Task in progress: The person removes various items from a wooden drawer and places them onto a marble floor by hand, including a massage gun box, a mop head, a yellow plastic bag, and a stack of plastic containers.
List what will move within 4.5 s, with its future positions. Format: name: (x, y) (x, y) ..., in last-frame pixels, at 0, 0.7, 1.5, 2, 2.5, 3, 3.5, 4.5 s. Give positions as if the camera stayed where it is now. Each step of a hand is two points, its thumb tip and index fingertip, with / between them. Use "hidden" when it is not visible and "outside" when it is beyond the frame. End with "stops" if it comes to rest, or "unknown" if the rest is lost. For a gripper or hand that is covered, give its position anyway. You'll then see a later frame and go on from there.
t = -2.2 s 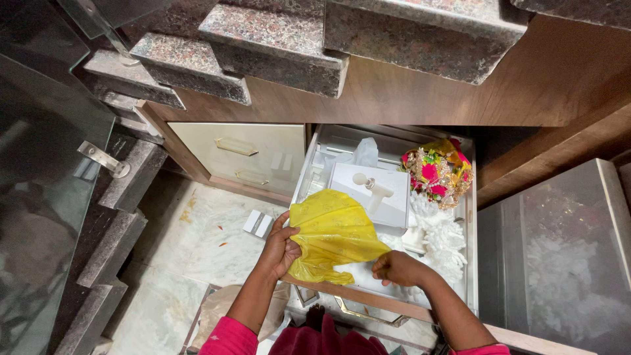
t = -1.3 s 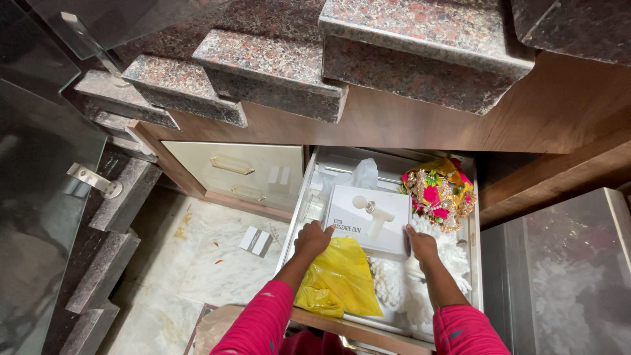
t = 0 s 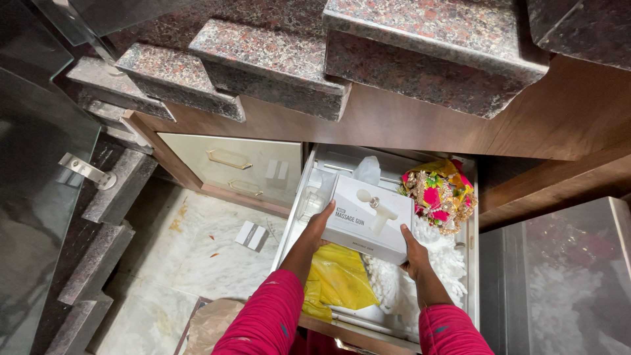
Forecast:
white massage gun box: (369, 217) (366, 237) (371, 236) (366, 222) (364, 217) (359, 212) (301, 214) (82, 328)
left hand: (332, 202)/(337, 212) (331, 225)/(335, 231) (333, 224)/(340, 230) (328, 214)/(332, 219) (327, 214)/(333, 218) (319, 217)/(324, 217) (251, 234)/(261, 224) outside
right hand: (404, 227)/(398, 239) (402, 237)/(397, 252) (405, 231)/(401, 246) (404, 222)/(404, 238) (404, 219)/(403, 231) (406, 213)/(400, 220) (352, 208)/(349, 207) (150, 280)/(159, 272)

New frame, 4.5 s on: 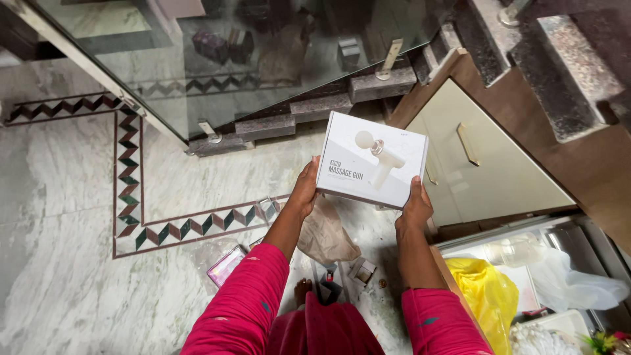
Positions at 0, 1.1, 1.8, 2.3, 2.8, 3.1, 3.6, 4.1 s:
white massage gun box: (372, 160) (301, 178) (296, 196) (300, 196) (302, 198) (303, 198) (301, 200) (297, 197)
left hand: (314, 158)/(326, 159) (263, 190)/(255, 185) (269, 208)/(263, 204) (277, 206)/(270, 202) (280, 207)/(273, 202) (280, 207)/(274, 202) (281, 207)/(272, 204) (285, 199)/(281, 194)
right hand: (417, 178)/(414, 178) (326, 173)/(328, 171) (314, 195)/(313, 193) (316, 194)/(316, 192) (318, 196)/(318, 193) (318, 195)/(318, 193) (318, 196)/(323, 192) (309, 195)/(309, 193)

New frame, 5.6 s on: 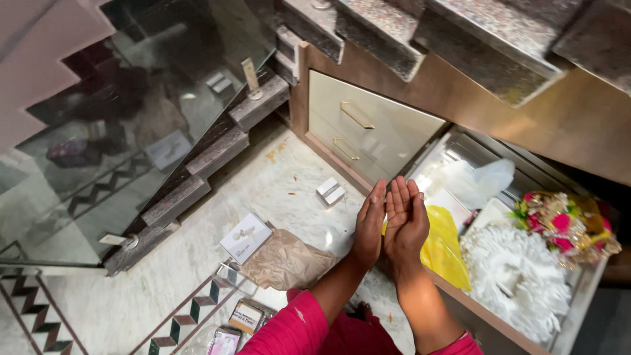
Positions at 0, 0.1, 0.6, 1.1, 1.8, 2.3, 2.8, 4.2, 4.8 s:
white fluffy mop head: (514, 279) (514, 279) (514, 279) (522, 291) (519, 295) (539, 283) (557, 244) (504, 196) (365, 200)
left hand: (374, 197)/(382, 182) (405, 198)/(414, 186) (524, 228)/(523, 230) (511, 260)/(486, 238) (499, 268)/(483, 250) (519, 246)/(501, 233) (530, 207)/(503, 200) (465, 178)/(462, 177) (331, 191)/(334, 190)
right hand: (423, 196)/(410, 181) (455, 200)/(440, 184) (554, 227)/(543, 224) (540, 282)/(572, 284) (551, 302)/(536, 304) (574, 282)/(565, 282) (585, 239)/(563, 233) (538, 190)/(520, 182) (401, 183)/(387, 179)

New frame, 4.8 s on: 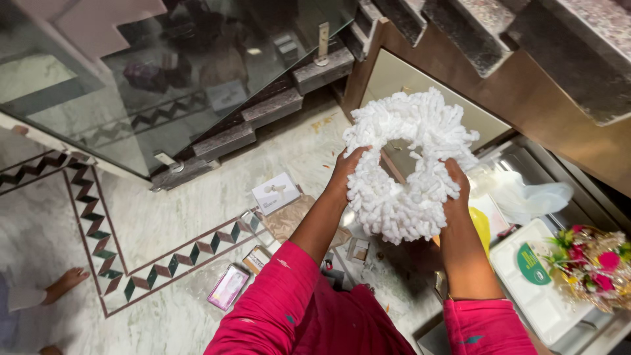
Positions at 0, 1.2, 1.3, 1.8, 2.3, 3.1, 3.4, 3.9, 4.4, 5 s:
white fluffy mop head: (407, 164) (272, 152) (268, 156) (270, 169) (281, 185) (287, 189) (285, 190) (284, 190) (276, 200) (276, 200)
left hand: (374, 146)/(376, 147) (233, 149)/(237, 155) (232, 154)/(234, 164) (244, 172)/(238, 186) (259, 186)/(254, 197) (267, 192)/(262, 199) (269, 195)/(261, 200) (273, 197)/(263, 200) (275, 199)/(268, 204) (256, 191)/(256, 193)
right hand: (449, 158)/(435, 151) (294, 136)/(288, 139) (288, 139)/(283, 143) (280, 150)/(276, 151) (289, 171)/(287, 169) (299, 181)/(296, 174) (300, 181)/(297, 172) (303, 188)/(302, 176) (290, 189)/(296, 189) (298, 178)/(298, 183)

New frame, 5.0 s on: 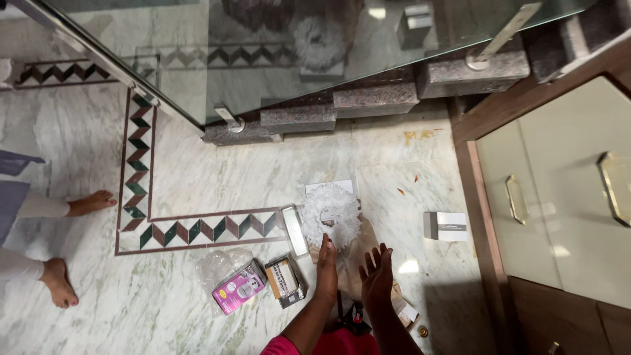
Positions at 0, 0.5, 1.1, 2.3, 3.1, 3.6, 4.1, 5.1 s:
left hand: (329, 243)/(324, 234) (386, 287)/(387, 264) outside outside outside outside outside outside
right hand: (391, 251)/(382, 244) (468, 328)/(439, 294) outside outside outside outside outside outside

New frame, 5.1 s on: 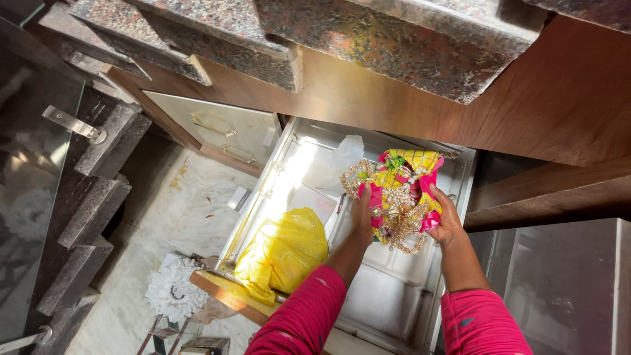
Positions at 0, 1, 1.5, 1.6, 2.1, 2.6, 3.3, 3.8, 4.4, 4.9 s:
yellow and pink beaded decoration: (399, 197) (314, 193) (223, 219) (202, 226) (116, 271) (70, 301) (124, 304) (151, 295) (169, 285) (172, 284)
left hand: (367, 186)/(373, 185) (276, 190)/(285, 188) (182, 223)/(196, 223) (158, 232)/(174, 231) (68, 288)/(89, 283) (30, 328)/(41, 319) (106, 325)/(119, 320) (140, 313)/(154, 310) (159, 302)/(175, 299) (162, 302)/(162, 309)
right hand: (431, 184)/(417, 184) (334, 190)/(329, 182) (242, 212)/(236, 202) (218, 221)/(212, 210) (128, 259)/(133, 250) (83, 285)/(91, 276) (129, 290)/(132, 288) (152, 282)/(156, 281) (175, 271)/(175, 272) (186, 270)/(182, 267)

